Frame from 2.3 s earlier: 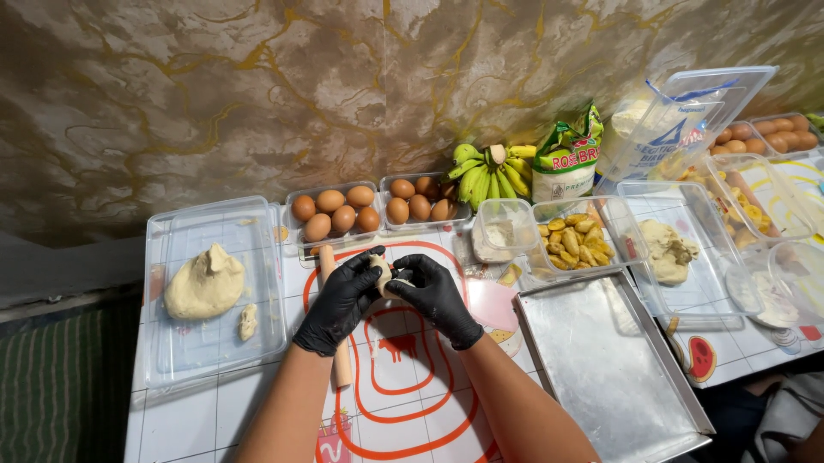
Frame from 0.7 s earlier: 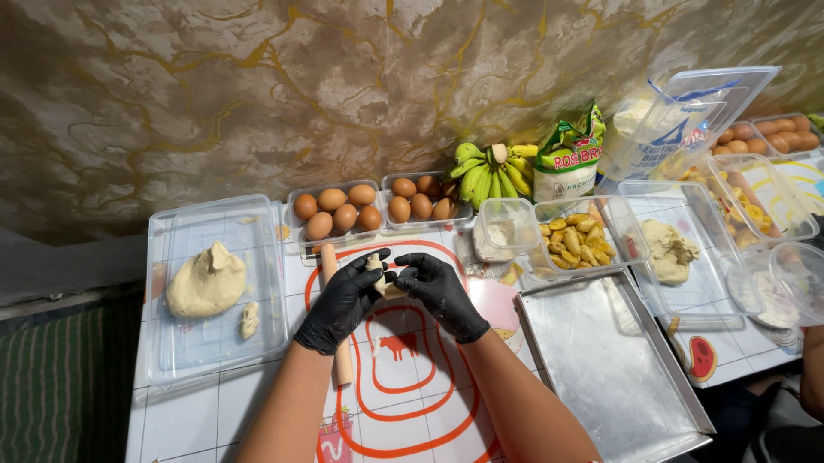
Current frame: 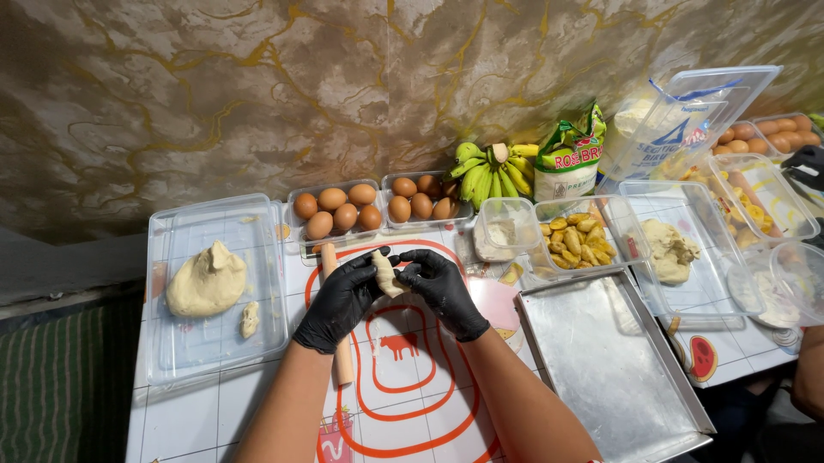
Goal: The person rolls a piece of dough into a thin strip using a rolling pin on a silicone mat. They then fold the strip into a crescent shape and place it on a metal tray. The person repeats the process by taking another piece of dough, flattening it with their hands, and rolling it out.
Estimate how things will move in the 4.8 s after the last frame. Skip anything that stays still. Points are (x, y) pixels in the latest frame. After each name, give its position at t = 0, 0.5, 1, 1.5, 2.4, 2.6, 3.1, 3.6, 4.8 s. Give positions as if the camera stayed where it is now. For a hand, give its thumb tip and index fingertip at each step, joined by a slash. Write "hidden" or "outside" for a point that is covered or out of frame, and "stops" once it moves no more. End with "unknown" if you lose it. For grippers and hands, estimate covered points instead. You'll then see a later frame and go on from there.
left hand: (378, 269)/(388, 253) (381, 267)/(387, 247) (380, 262)/(389, 246) (384, 269)/(386, 247) (375, 260)/(384, 245) (374, 261)/(381, 245) (370, 264)/(380, 245) (371, 266)/(381, 236) (388, 279)/(388, 241)
right hand: (392, 275)/(397, 254) (397, 271)/(399, 254) (390, 280)/(397, 256) (389, 281)/(395, 256) (388, 280)/(395, 255) (387, 281)/(396, 254) (385, 282)/(394, 251) (395, 277)/(406, 258) (410, 263)/(409, 256)

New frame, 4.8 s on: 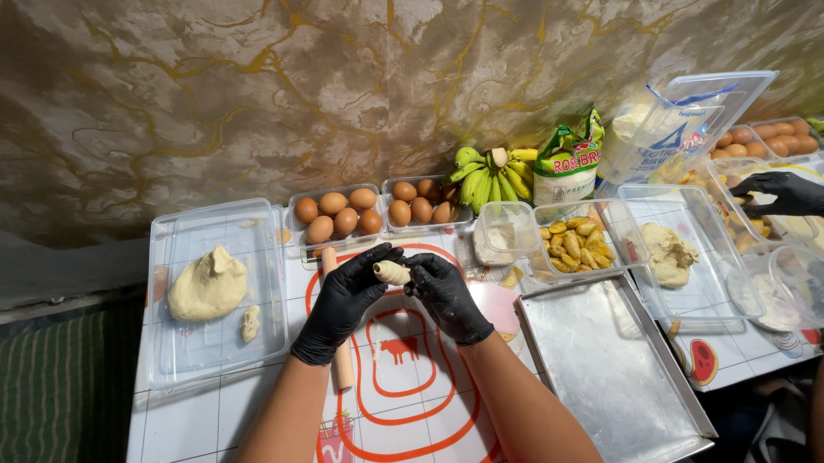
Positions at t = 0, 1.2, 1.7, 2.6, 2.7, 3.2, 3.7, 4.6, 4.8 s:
left hand: (388, 282)/(388, 244) (398, 290)/(398, 264) (395, 290)/(396, 265) (388, 282)/(394, 258) (389, 283)/(395, 258) (381, 290)/(386, 257) (381, 276)/(390, 254) stops
right hand: (410, 266)/(409, 260) (412, 278)/(411, 268) (401, 288)/(400, 272) (398, 289)/(398, 269) (394, 295)/(397, 265) (401, 279)/(396, 259) (394, 291)/(397, 263) (410, 268)/(413, 256) (405, 268)/(408, 256)

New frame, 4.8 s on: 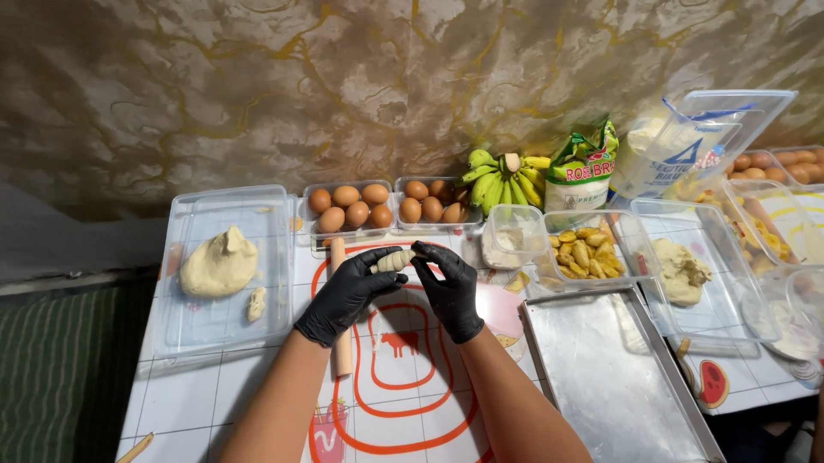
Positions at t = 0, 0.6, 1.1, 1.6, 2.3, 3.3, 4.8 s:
crescent-shaped dough roll: (394, 261) (370, 256) (368, 263) (369, 266) (380, 277) (381, 276) (397, 280)
left hand: (399, 271)/(403, 246) (373, 270)/(364, 249) (369, 279)/(359, 256) (370, 280)/(360, 257) (383, 285)/(383, 270) (381, 283)/(381, 265) (398, 325)/(368, 259)
right hand: (412, 259)/(416, 246) (386, 293)/(386, 261) (394, 298)/(396, 270) (392, 298)/(394, 267) (402, 277)/(403, 265) (401, 280)/(402, 262) (386, 300)/(393, 277)

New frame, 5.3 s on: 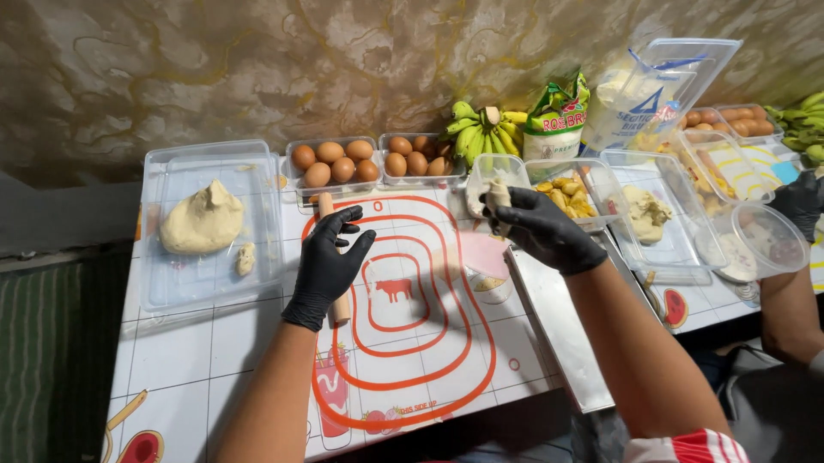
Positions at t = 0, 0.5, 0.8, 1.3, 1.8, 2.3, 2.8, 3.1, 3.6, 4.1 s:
crescent-shaped dough roll: (498, 201) (537, 260) (532, 262) stops
wooden rolling pin: (333, 258) (333, 258) (333, 258) (333, 258) (333, 258) (334, 259) (337, 260) (379, 256) (379, 255) (400, 237)
left hand: (372, 237)/(360, 211) (376, 240)/(367, 218) (377, 241)/(368, 220) (376, 241)/(366, 219) (376, 241)/(365, 219) (353, 242)/(329, 229) (348, 254)/(324, 232) (389, 254)/(355, 221) (381, 248)/(359, 226) (335, 233)/(332, 224)
right hand: (493, 208)/(486, 199) (522, 273)/(540, 266) (517, 277)/(536, 267) (522, 282)/(536, 265) (527, 277)/(542, 261) (434, 344)/(443, 322) (365, 250)/(366, 247) (370, 229)/(370, 221) (374, 231)/(381, 210) (391, 246)/(393, 218)

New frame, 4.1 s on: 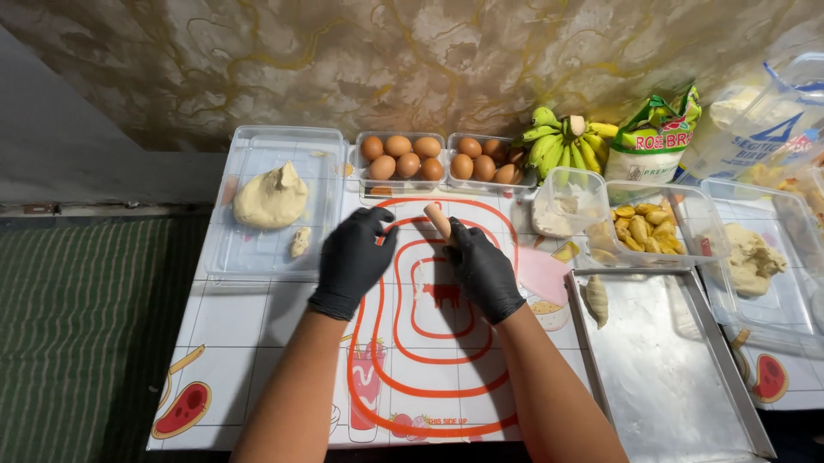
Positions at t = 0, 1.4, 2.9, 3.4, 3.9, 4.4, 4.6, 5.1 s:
wooden rolling pin: (457, 242) (451, 266) (451, 266) (451, 266) (451, 266) (451, 266) (451, 266) (450, 244)
pink dough scraper: (541, 273) (541, 273) (541, 273) (540, 268) (546, 258) (528, 229) (473, 275) (478, 303)
small dough piece: (300, 242) (297, 169) (263, 152) (269, 153) (270, 155) (263, 153) stops
left hand: (392, 229)/(391, 219) (304, 171)/(298, 167) (288, 144)/(276, 163) (290, 147)/(279, 164) (291, 149)/(279, 165) (278, 136)/(282, 161) stops
right hand: (446, 250)/(453, 221) (479, 246)/(481, 220) (515, 283)/(537, 245) (519, 276)/(546, 243) (548, 237)/(556, 233) (556, 205)/(552, 200) (467, 245)/(473, 236) (464, 275)/(473, 277)

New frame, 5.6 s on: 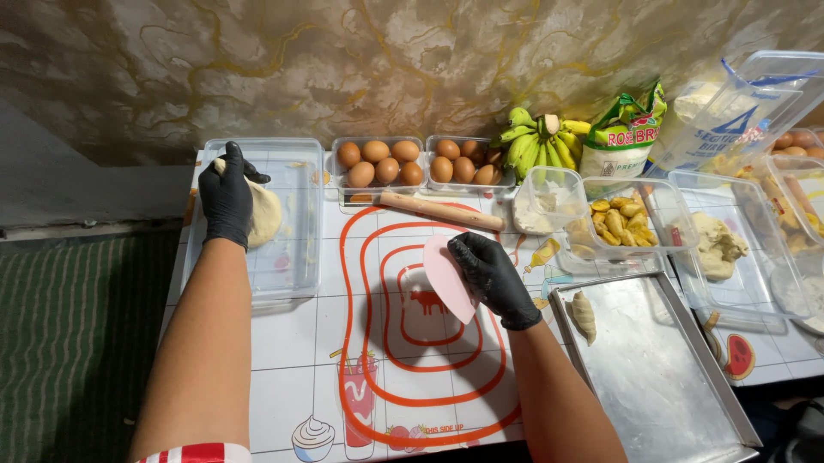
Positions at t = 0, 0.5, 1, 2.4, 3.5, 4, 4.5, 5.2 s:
pink dough scraper: (447, 277) (318, 209) (255, 188) (241, 168) (510, 277) (501, 287) stops
large dough lump: (255, 213) (249, 210) (235, 206) (243, 210) (252, 211) stops
small dough piece: (220, 166) (222, 180) (215, 172) (222, 164) (343, 189) (433, 290) (424, 296) (439, 305)
left hand: (231, 145)/(252, 173) (214, 149)/(229, 172) (192, 141)/(215, 140) (178, 143)/(220, 131) (344, 167)/(362, 168) (423, 302)/(417, 282) (410, 310)/(409, 299) (421, 326)/(430, 287)
right hand: (451, 241)/(449, 256) (325, 193)/(326, 192) (261, 177)/(281, 171) (232, 157)/(248, 159) (522, 278)/(537, 249) (508, 302)/(529, 268) (434, 302)/(422, 287) (437, 328)/(450, 287)

